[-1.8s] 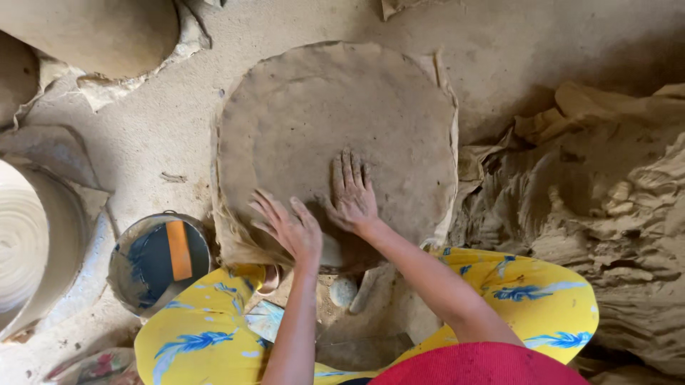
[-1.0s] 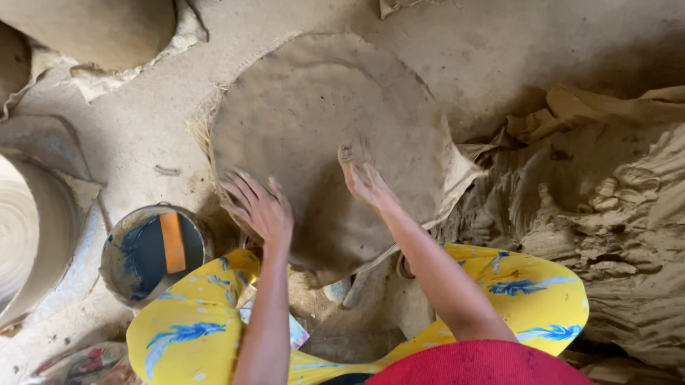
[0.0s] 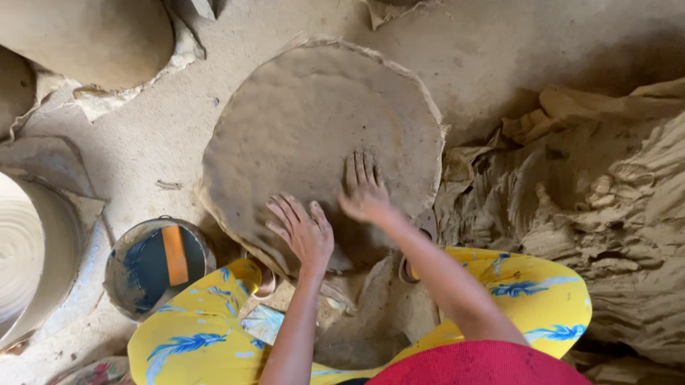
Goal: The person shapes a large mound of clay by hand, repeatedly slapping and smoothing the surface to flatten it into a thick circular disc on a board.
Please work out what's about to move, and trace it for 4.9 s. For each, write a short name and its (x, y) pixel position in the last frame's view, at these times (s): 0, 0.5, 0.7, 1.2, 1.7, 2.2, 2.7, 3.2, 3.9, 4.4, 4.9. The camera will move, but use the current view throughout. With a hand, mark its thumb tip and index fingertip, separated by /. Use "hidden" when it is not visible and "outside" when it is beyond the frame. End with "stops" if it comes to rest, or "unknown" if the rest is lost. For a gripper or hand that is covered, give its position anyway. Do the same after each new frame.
left hand: (315, 205)/(283, 194) (299, 194)/(270, 177) (281, 189)/(246, 175) (320, 202)/(288, 189) (303, 194)/(272, 177) (328, 187)/(294, 167) (236, 207)/(218, 190) (221, 224)/(216, 211) (224, 219)/(224, 212) (230, 221)/(226, 212) (227, 226)/(227, 214)
right hand: (337, 179)/(355, 148) (354, 148)/(375, 113) (344, 172)/(357, 135) (354, 170)/(361, 149) (350, 160)/(372, 125) (363, 164)/(389, 136) (402, 169)/(406, 163) (458, 133)/(459, 133) (438, 175)/(416, 163) (407, 241)/(414, 241) (445, 142)/(430, 145)

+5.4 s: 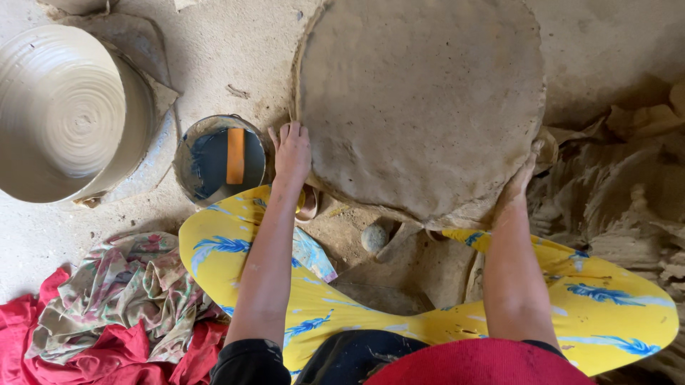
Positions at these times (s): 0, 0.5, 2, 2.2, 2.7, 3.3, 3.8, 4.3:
large round clay disc on a cloth-covered board: (420, 105) (424, 100) (429, 92) (432, 93) stops
right hand: (542, 144)/(517, 130) (498, 194)/(497, 189) (493, 194)/(478, 182) (468, 208)/(467, 203) (559, 129)/(527, 115) (480, 198)/(478, 191) (571, 117)/(551, 118) (526, 176)/(513, 165)

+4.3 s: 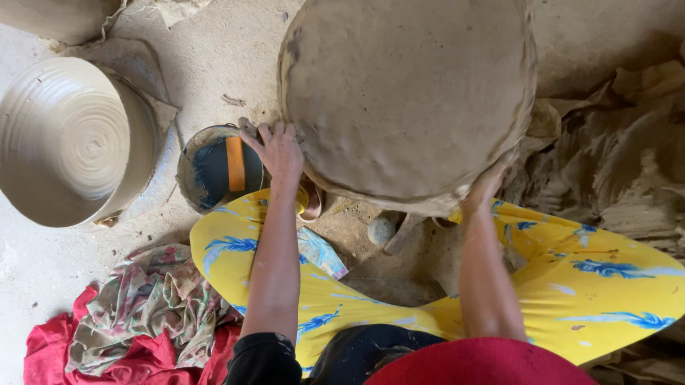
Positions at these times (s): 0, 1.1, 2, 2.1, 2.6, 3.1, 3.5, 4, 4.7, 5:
large round clay disc on a cloth-covered board: (408, 88) (411, 81) (392, 106) (392, 106) (383, 100) (387, 86) (391, 81) (391, 94) (395, 80) (399, 76)
lump of clay trimmings: (247, 127) (249, 136) (412, 234) (437, 241) hidden hidden hidden hidden hidden hidden
small lump of clay trimmings: hidden hidden hidden hidden (219, 218) (243, 192) (252, 178) (261, 192) (129, 170) (287, 172)
left hand: (287, 139)/(291, 136) (289, 141)/(293, 136) (384, 271)/(401, 250) (384, 249)/(397, 240) (291, 144)/(278, 135) (296, 150)/(286, 141) (300, 151)/(286, 142) (310, 160)/(293, 150) (309, 132)/(290, 122) (324, 142)/(313, 139)
right hand: (512, 156)/(501, 146) (486, 175)/(480, 172) (434, 230)/(411, 212) (443, 240)/(450, 222) (680, 229)/outside (544, 102)/(567, 98) (528, 116)/(502, 110) (465, 192)/(460, 182) (448, 193)/(455, 190) (451, 187)/(454, 182)

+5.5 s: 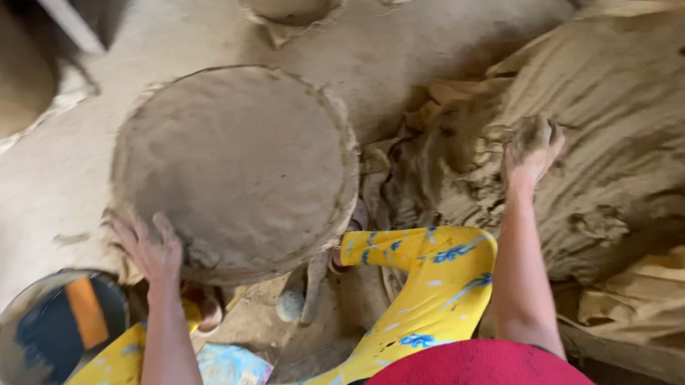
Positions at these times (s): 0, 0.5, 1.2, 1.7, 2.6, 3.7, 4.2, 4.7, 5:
large round clay disc on a cloth-covered board: (236, 169) (230, 169) (220, 166) (225, 188) (214, 182) (219, 176) (211, 171) (225, 183) (223, 175)
handful of wet clay: (529, 134) (554, 171) (295, 220) (309, 98) (299, 179) (299, 179) (299, 179) hidden hidden
left hand: (165, 216)/(132, 203) (188, 226)/(152, 222) (150, 230)/(119, 223) (208, 227)/(188, 207) (212, 226)/(189, 206) (211, 219)/(190, 199) (215, 216)/(191, 199) (209, 213)/(186, 192) (211, 208)/(186, 191)
right hand: (518, 130)/(549, 121) (527, 169)/(559, 150) (299, 250)/(295, 211) (307, 102)/(305, 92) (326, 159)/(320, 128) (310, 108)/(298, 98) (282, 118)/(299, 88) (277, 132)/(297, 108) (280, 152)/(294, 127)

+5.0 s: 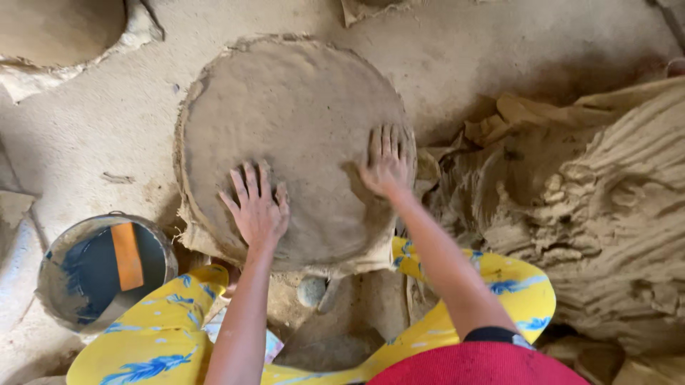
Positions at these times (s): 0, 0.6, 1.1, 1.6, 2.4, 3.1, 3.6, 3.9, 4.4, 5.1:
large round clay disc on a cloth-covered board: (295, 152) (299, 151) (293, 148) (300, 148) (293, 142) (298, 145) (296, 142) (293, 140) (298, 141) (310, 158)
left hand: (281, 185)/(259, 162) (264, 174)/(245, 147) (278, 192)/(252, 170) (285, 187)/(260, 168) (279, 193)/(253, 171) (264, 188)/(243, 164) (259, 173)/(235, 151) (253, 179)/(233, 152) (278, 192)/(251, 175) (272, 192)/(252, 168)
right hand: (360, 142)/(377, 118) (361, 155)/(384, 131) (361, 149)/(384, 130) (353, 138)/(378, 115) (365, 129)/(395, 108) (341, 157)/(367, 132) (373, 141)/(395, 123) (369, 141)/(377, 124) (351, 152)/(378, 128) (360, 154)/(382, 131)

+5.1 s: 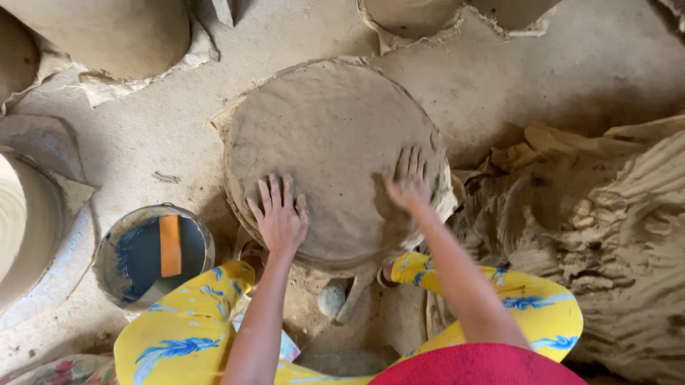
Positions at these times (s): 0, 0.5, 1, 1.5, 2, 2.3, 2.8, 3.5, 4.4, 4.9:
large round clay disc on a cloth-covered board: (335, 163) (325, 151) (332, 149) (329, 144) (333, 137) (330, 146) (328, 147) (329, 144) (329, 143) (324, 138)
left hand: (299, 193)/(282, 170) (303, 186)/(280, 168) (303, 186)/(286, 163) (291, 176)/(272, 152) (303, 186)/(283, 164) (312, 192)/(286, 173) (296, 189)/(279, 166) (300, 184)/(280, 165) (299, 196)/(278, 179) (283, 181)/(266, 159)
right hand: (383, 159)/(405, 139) (397, 128)/(424, 110) (381, 153)/(403, 136) (404, 131)/(433, 108) (368, 157)/(387, 128) (364, 163)/(382, 131) (364, 164)/(386, 134) (377, 150)/(402, 125) (369, 157)/(395, 135) (353, 174)/(383, 144)

